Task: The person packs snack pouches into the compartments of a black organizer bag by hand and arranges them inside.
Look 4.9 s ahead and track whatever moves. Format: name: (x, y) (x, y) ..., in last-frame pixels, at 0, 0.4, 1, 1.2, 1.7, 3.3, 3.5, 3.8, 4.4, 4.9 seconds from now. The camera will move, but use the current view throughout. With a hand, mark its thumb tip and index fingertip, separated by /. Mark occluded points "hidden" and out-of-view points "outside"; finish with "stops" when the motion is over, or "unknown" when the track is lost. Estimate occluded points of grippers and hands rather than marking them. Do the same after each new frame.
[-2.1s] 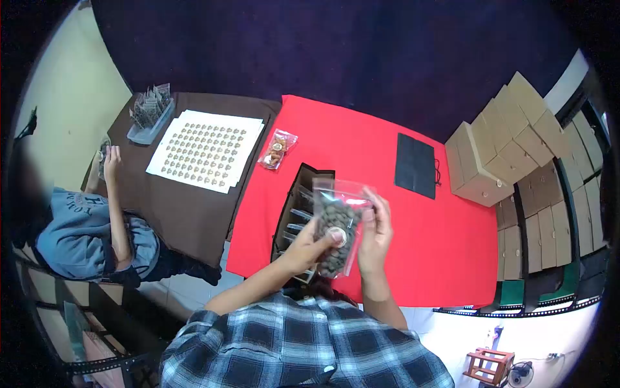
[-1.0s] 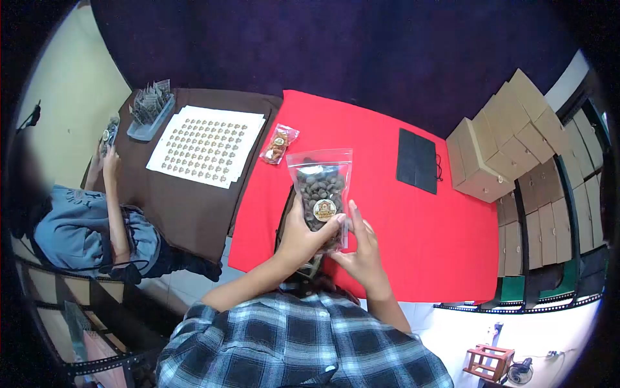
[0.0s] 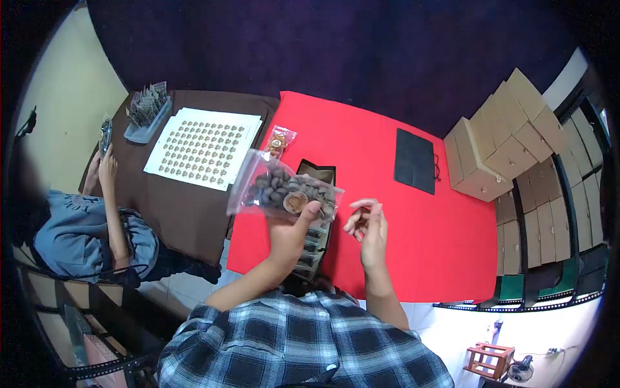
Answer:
clear zip pouch of dark round snacks with a round label: (286, 193) (325, 239) (459, 238) (370, 228) (373, 250) (360, 226) (486, 286) (371, 247) (337, 240) (478, 287)
left hand: (316, 205)/(300, 185) (354, 241)/(319, 221) (282, 201)/(329, 185) (288, 194)/(330, 188) (298, 198)/(340, 195) (303, 203)/(341, 203) (291, 200)/(351, 216) (297, 202)/(348, 211) (287, 210)/(335, 209) (283, 212)/(330, 206)
right hand: (377, 205)/(353, 209) (370, 201)/(360, 215) (436, 201)/(424, 204) (417, 195)/(412, 215) (401, 196)/(396, 212) (388, 232)/(385, 236) (468, 252)/(461, 261) (425, 245)/(422, 254) (379, 229)/(375, 236) (433, 248)/(423, 235)

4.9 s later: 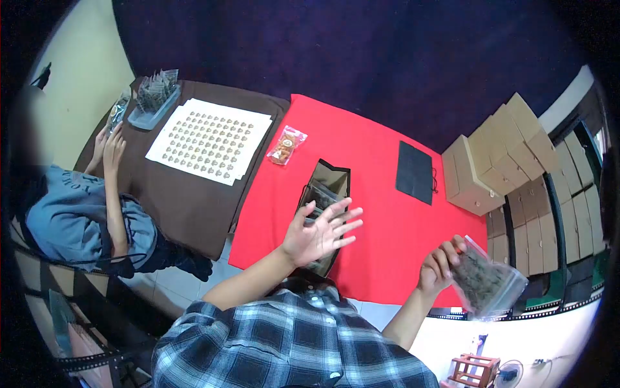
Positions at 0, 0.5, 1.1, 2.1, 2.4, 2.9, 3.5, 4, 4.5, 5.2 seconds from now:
clear zip pouch of dark round snacks with a round label: (482, 279) (333, 237) (311, 215) (304, 213) (305, 222) (297, 223) (304, 235) (298, 218) (309, 192) (316, 188)
left hand: (315, 204)/(354, 203) (299, 194)/(344, 208) (296, 198)/(335, 187) (298, 231)/(316, 167) (310, 247)/(315, 180) (307, 244)/(311, 188) (299, 229)/(311, 213) (283, 210)/(292, 198) (308, 210)/(308, 195) (300, 210)/(299, 201)
right hand: (443, 245)/(434, 234) (358, 232)/(362, 223) (305, 238)/(334, 183) (315, 215)/(329, 172) (310, 234)/(314, 202) (313, 234)/(315, 219) (322, 233)/(324, 232) (325, 216)/(331, 210) (327, 211)/(330, 205) (321, 215)/(331, 195)

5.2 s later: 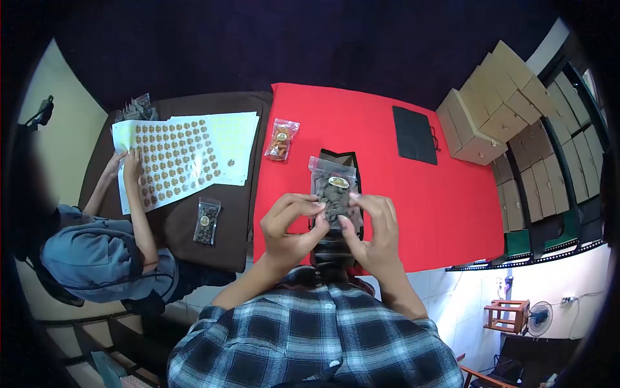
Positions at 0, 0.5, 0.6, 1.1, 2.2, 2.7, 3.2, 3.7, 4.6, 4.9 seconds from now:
clear zip pouch of dark round snacks with a round label: (333, 192) (320, 178) (320, 170) (338, 158) (340, 176) (378, 223) (290, 227) (300, 222) (336, 239) (328, 236)
left hand: (321, 217)/(319, 209) (297, 201)/(296, 194) (294, 200)/(291, 194) (301, 202)/(314, 206) (281, 196)/(300, 207) (325, 254)/(318, 230) (266, 211)/(282, 164) (279, 208)/(299, 183) (308, 213)/(321, 154) (305, 200)/(319, 154)
right hand: (345, 218)/(352, 198) (334, 215)/(338, 202) (334, 216)/(337, 203) (332, 229)/(338, 219) (320, 226)/(316, 217) (417, 203)/(390, 196) (318, 198)/(310, 166) (310, 209)/(326, 161) (389, 216)/(380, 161) (372, 207)/(357, 156)

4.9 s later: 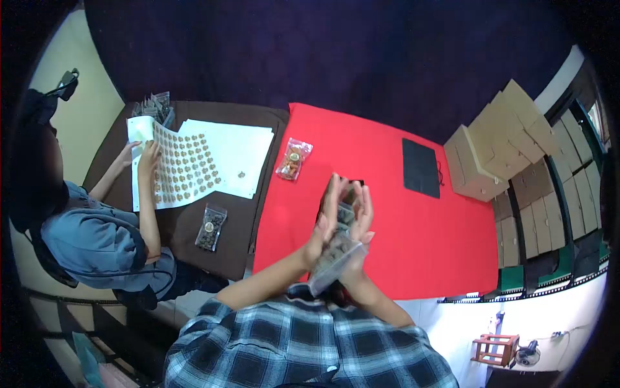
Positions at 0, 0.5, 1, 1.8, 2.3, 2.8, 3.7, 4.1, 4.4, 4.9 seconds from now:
clear zip pouch of dark round snacks with a round label: (337, 254) (337, 255) (353, 264) (333, 276) (284, 282) (319, 225) (346, 221) (345, 237) (345, 247) (375, 209)
left hand: (321, 219)/(335, 179) (327, 234)/(341, 221) (341, 250)/(353, 194) (320, 247)/(343, 259) (246, 266)/(322, 280) (257, 208)/(303, 188) (344, 236)/(339, 213) (349, 237)/(348, 228) (344, 228)/(346, 230) (339, 235)/(345, 202)
right hand: (380, 232)/(369, 185) (364, 216)/(372, 181) (401, 246)/(382, 188) (391, 239)/(368, 225) (311, 272)/(311, 245) (327, 242)/(323, 244) (367, 211)/(366, 205) (361, 236)/(362, 232) (366, 231)/(363, 231) (391, 214)/(391, 210)

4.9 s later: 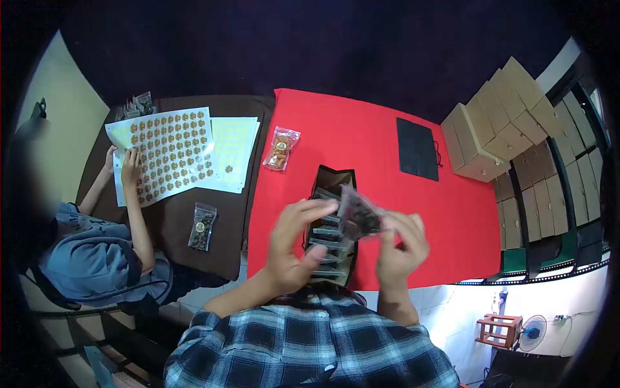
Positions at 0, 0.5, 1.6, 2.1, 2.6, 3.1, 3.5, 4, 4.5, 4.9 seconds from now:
clear zip pouch of dark round snacks with a round label: (359, 215) (339, 243) (326, 247) (330, 274) (332, 238) (325, 258) (338, 236) (328, 270) (363, 237) (371, 188)
left hand: (314, 256)/(323, 212) (345, 251)/(345, 241) (346, 273)/(336, 234) (325, 262)/(342, 247) (342, 273)/(343, 236) (317, 250)/(332, 240) (329, 264)/(329, 236) (322, 266)/(330, 261) (305, 215)/(318, 210) (350, 227)/(343, 218)
right hand: (379, 221)/(379, 216) (341, 242)/(348, 226) (336, 261)/(338, 246) (355, 257)/(356, 253) (337, 258)/(347, 245) (349, 245)/(345, 242) (346, 255)/(343, 240) (343, 267)/(341, 260) (410, 228)/(401, 222) (406, 196)/(401, 188)

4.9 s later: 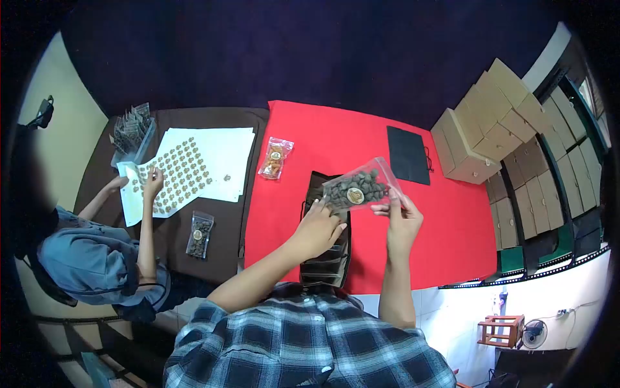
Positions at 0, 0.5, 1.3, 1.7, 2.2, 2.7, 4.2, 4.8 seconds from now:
clear zip pouch of dark round snacks with a round label: (359, 188) (327, 197) (322, 209) (323, 215) (319, 210) (319, 206) (325, 207) (325, 207)
left hand: (342, 228)/(335, 220) (339, 239)/(331, 221) (316, 233)/(321, 205) (302, 231)/(308, 204) (313, 242)/(323, 232) (325, 283)/(328, 274) (310, 270)/(311, 261) (310, 274)/(321, 256)
right hand: (393, 194)/(388, 187) (346, 195)/(344, 190) (326, 209)/(325, 205) (327, 219)/(317, 210) (319, 218)/(321, 196) (321, 210)/(322, 193) (336, 235)/(327, 218) (324, 236)/(321, 225)

